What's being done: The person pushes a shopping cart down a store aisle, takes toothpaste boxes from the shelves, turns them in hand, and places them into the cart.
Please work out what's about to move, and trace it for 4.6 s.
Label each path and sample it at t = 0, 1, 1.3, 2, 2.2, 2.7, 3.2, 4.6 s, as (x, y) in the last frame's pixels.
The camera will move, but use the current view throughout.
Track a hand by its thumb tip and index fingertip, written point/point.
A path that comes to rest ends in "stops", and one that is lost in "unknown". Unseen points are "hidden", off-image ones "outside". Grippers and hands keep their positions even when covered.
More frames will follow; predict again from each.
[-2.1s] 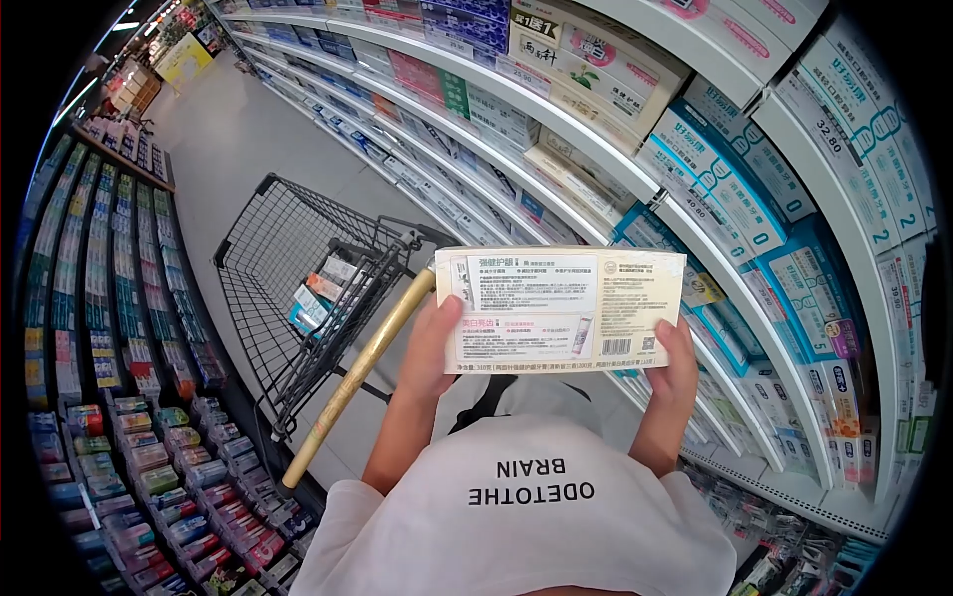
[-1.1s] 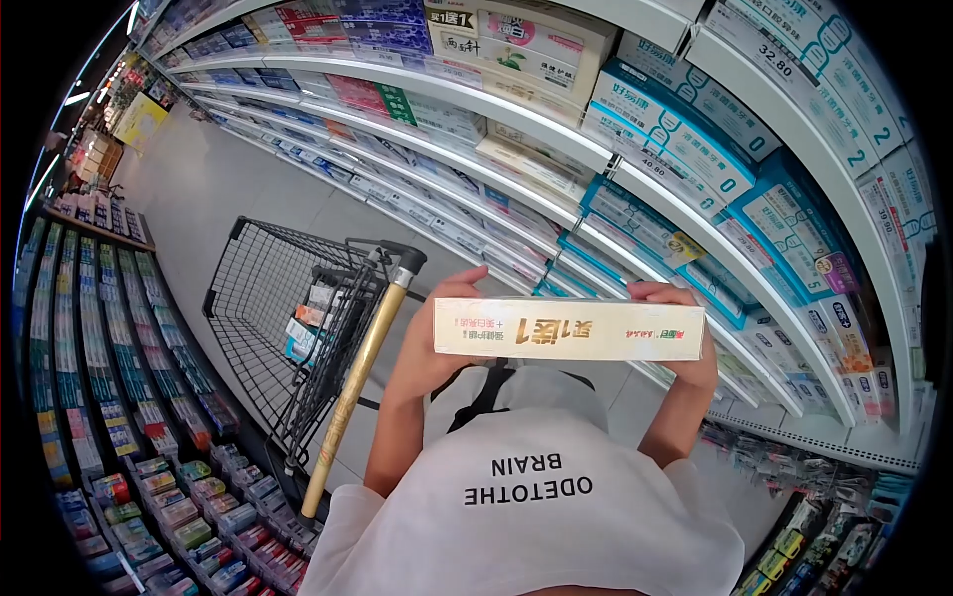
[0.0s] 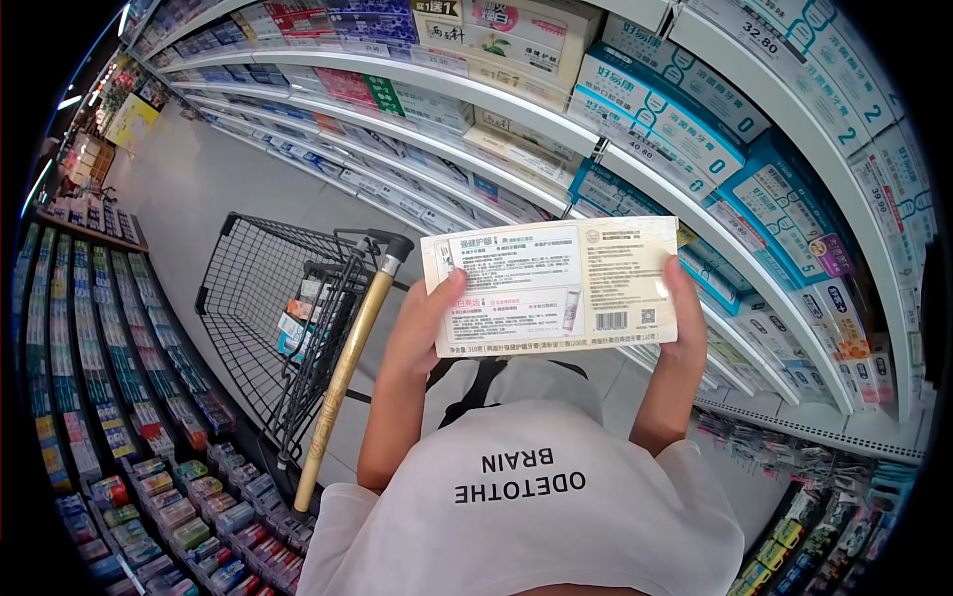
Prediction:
cream toothpaste multipack box: (551, 286) (587, 292) (590, 293) (486, 278) (431, 284) (296, 300) (244, 358) (295, 307)
left hand: (456, 271)/(478, 262) (494, 289)/(505, 264) (500, 291)/(508, 258) (360, 313)/(388, 286) (314, 338)/(337, 315) (221, 375)/(234, 352) (203, 430)/(210, 411) (287, 318)/(297, 316)
right hand: (669, 255)/(633, 244) (704, 262)/(671, 243) (707, 263)/(676, 242) (582, 189)/(547, 192) (501, 178)/(477, 189) (300, 195)/(290, 219) (217, 309)/(234, 314) (294, 314)/(291, 312)

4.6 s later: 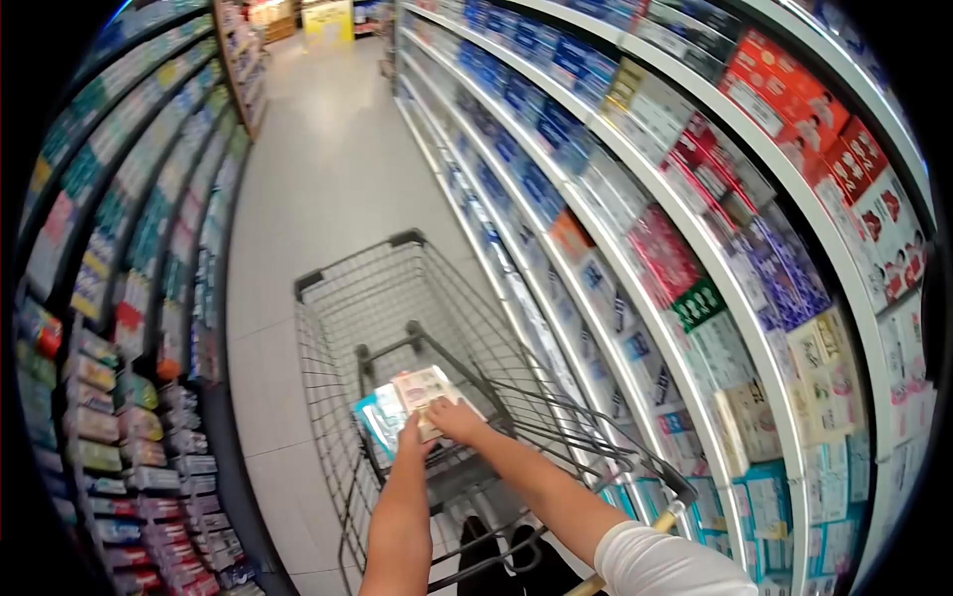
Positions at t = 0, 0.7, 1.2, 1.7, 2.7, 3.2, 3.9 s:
cream toothpaste multipack box: (426, 399) (462, 105) stops
black wire shopping cart with gold handle: (417, 365) (417, 365) (419, 404) (415, 371) (399, 268) (396, 220) (394, 181)
left hand: (414, 407)/(420, 408) (344, 361)/(349, 363) (474, 549)/(468, 536) (516, 485)/(509, 485) (429, 290)/(419, 292) (408, 218)/(401, 222) (408, 183)/(403, 187)
right hand: (443, 423)/(437, 416) (676, 488)/(674, 465) (564, 486)/(562, 478) (532, 486)/(529, 473) (462, 289)/(476, 282) (442, 222)/(444, 221) (426, 184)/(427, 185)

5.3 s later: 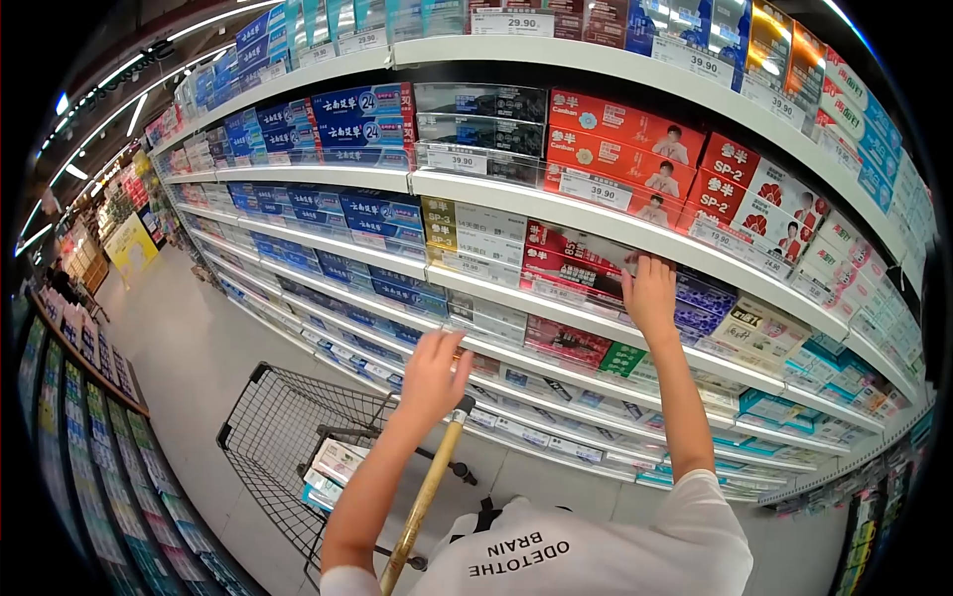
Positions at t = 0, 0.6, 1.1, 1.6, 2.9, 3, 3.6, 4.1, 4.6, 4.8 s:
red and silver Canban toothpaste box: (581, 250) (584, 251) (579, 258) (563, 308) (475, 437) (473, 438) (469, 434) (458, 433) (454, 441) (462, 432)
left hand: (467, 356)/(462, 334) (562, 249)/(544, 244) (551, 255)/(543, 229) (541, 380)/(545, 359) (419, 413)/(435, 404) (416, 415)/(433, 405) (413, 412)/(429, 403) (394, 422)/(411, 409) (390, 434)/(407, 415) (399, 428)/(422, 404)
right hand: (626, 274)/(639, 262) (625, 271)/(632, 267) (624, 270)/(634, 256) (624, 323)/(627, 302) (509, 474)/(496, 464) (507, 475)/(493, 466) (504, 481)/(493, 462) (495, 499)/(505, 443) (492, 493)/(498, 445) (496, 490)/(504, 439)

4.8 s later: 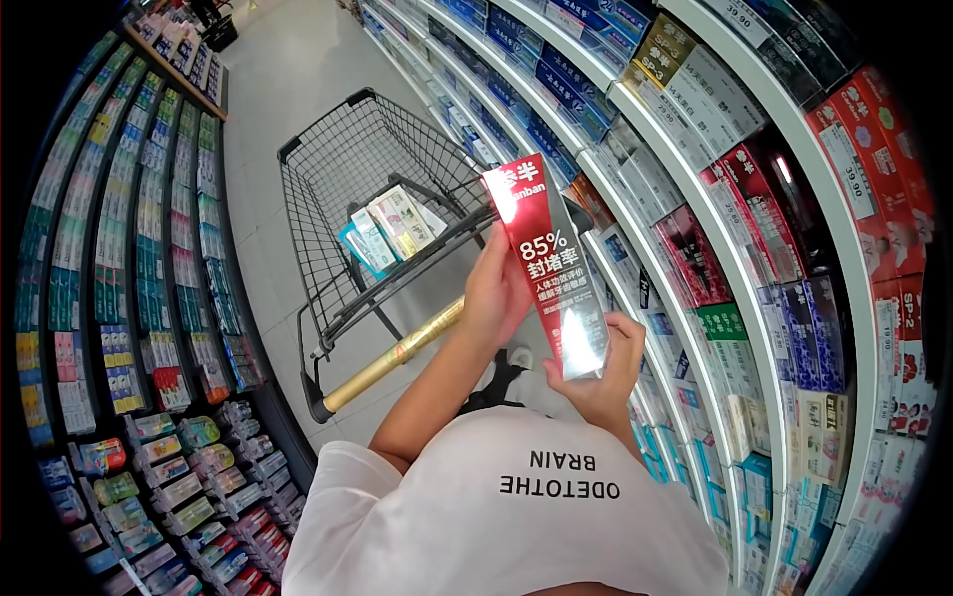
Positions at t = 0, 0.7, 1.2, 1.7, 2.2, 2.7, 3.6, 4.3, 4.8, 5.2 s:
left hand: (494, 221)/(539, 211) (504, 220)/(575, 222) (502, 217)/(570, 225) (503, 215)/(570, 224) (500, 217)/(569, 226) (495, 217)/(560, 219) stops
right hand: (544, 363)/(599, 318) (547, 361)/(606, 320) (538, 362)/(580, 322) (533, 363)/(587, 319) (528, 366)/(580, 321) (526, 365)/(585, 321) (531, 363)/(592, 321) (525, 374)/(590, 326) unknown

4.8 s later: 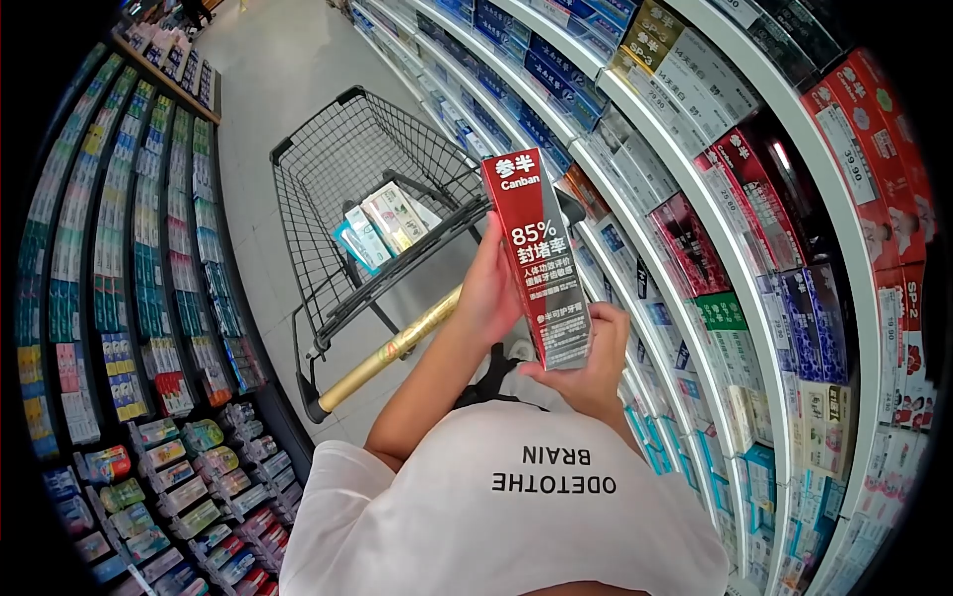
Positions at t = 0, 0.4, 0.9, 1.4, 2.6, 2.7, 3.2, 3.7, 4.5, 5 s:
red and silver Canban toothpaste box: (539, 261) (536, 258) (537, 256) (541, 256) (582, 257) (577, 261) (564, 285) (545, 292) stops
left hand: (486, 212)/(551, 216) (482, 212)/(548, 216) (484, 213)/(548, 213) (484, 214)/(550, 206) (570, 288)/(560, 240) (560, 276)/(550, 235) (567, 329)/(579, 253) (565, 340)/(567, 253) (531, 334)/(545, 241) (533, 330)/(548, 239)

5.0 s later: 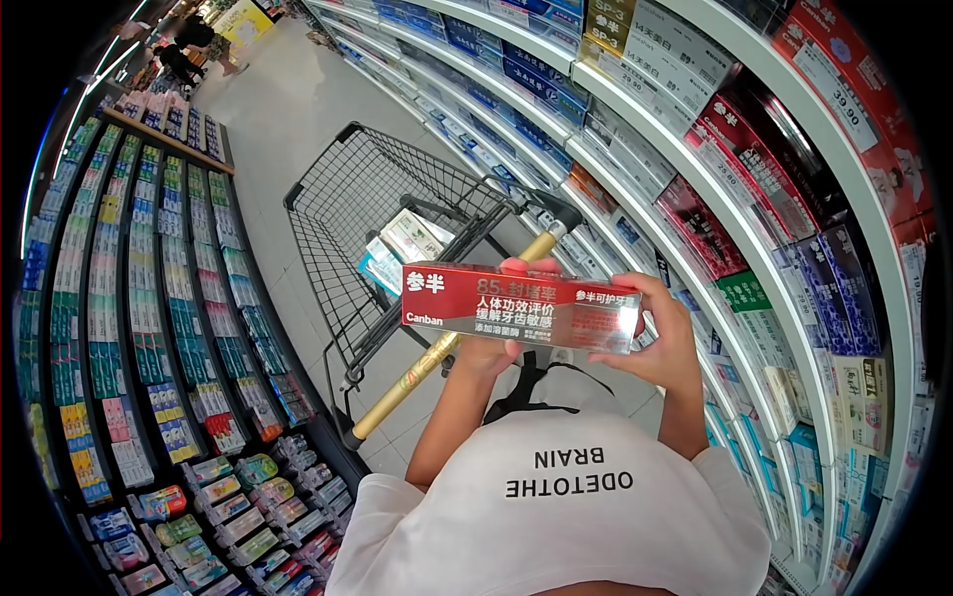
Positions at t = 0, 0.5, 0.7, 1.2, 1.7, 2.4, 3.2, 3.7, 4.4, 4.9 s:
red and silver Canban toothpaste box: (521, 308) (521, 299) (529, 302) (545, 318) (545, 324) (556, 321) (371, 348) (296, 248) (390, 244) (368, 250)
left hand: (513, 355)/(523, 260) (525, 343)/(522, 263) (525, 350)/(525, 258) (540, 361)/(537, 283) (552, 370)/(534, 296) (556, 373)/(549, 290) (327, 367)/(354, 315) (317, 282)/(329, 267) (332, 287)/(339, 293) (327, 289)/(331, 291)
right hand: (589, 362)/(616, 276) (597, 345)/(609, 277) (621, 309)/(612, 288) (655, 285)/(624, 283) (655, 278)/(619, 283) (675, 291)/(640, 284) (452, 370)/(450, 333) (341, 243)/(355, 251) (386, 245)/(398, 244) (371, 259)/(385, 253)

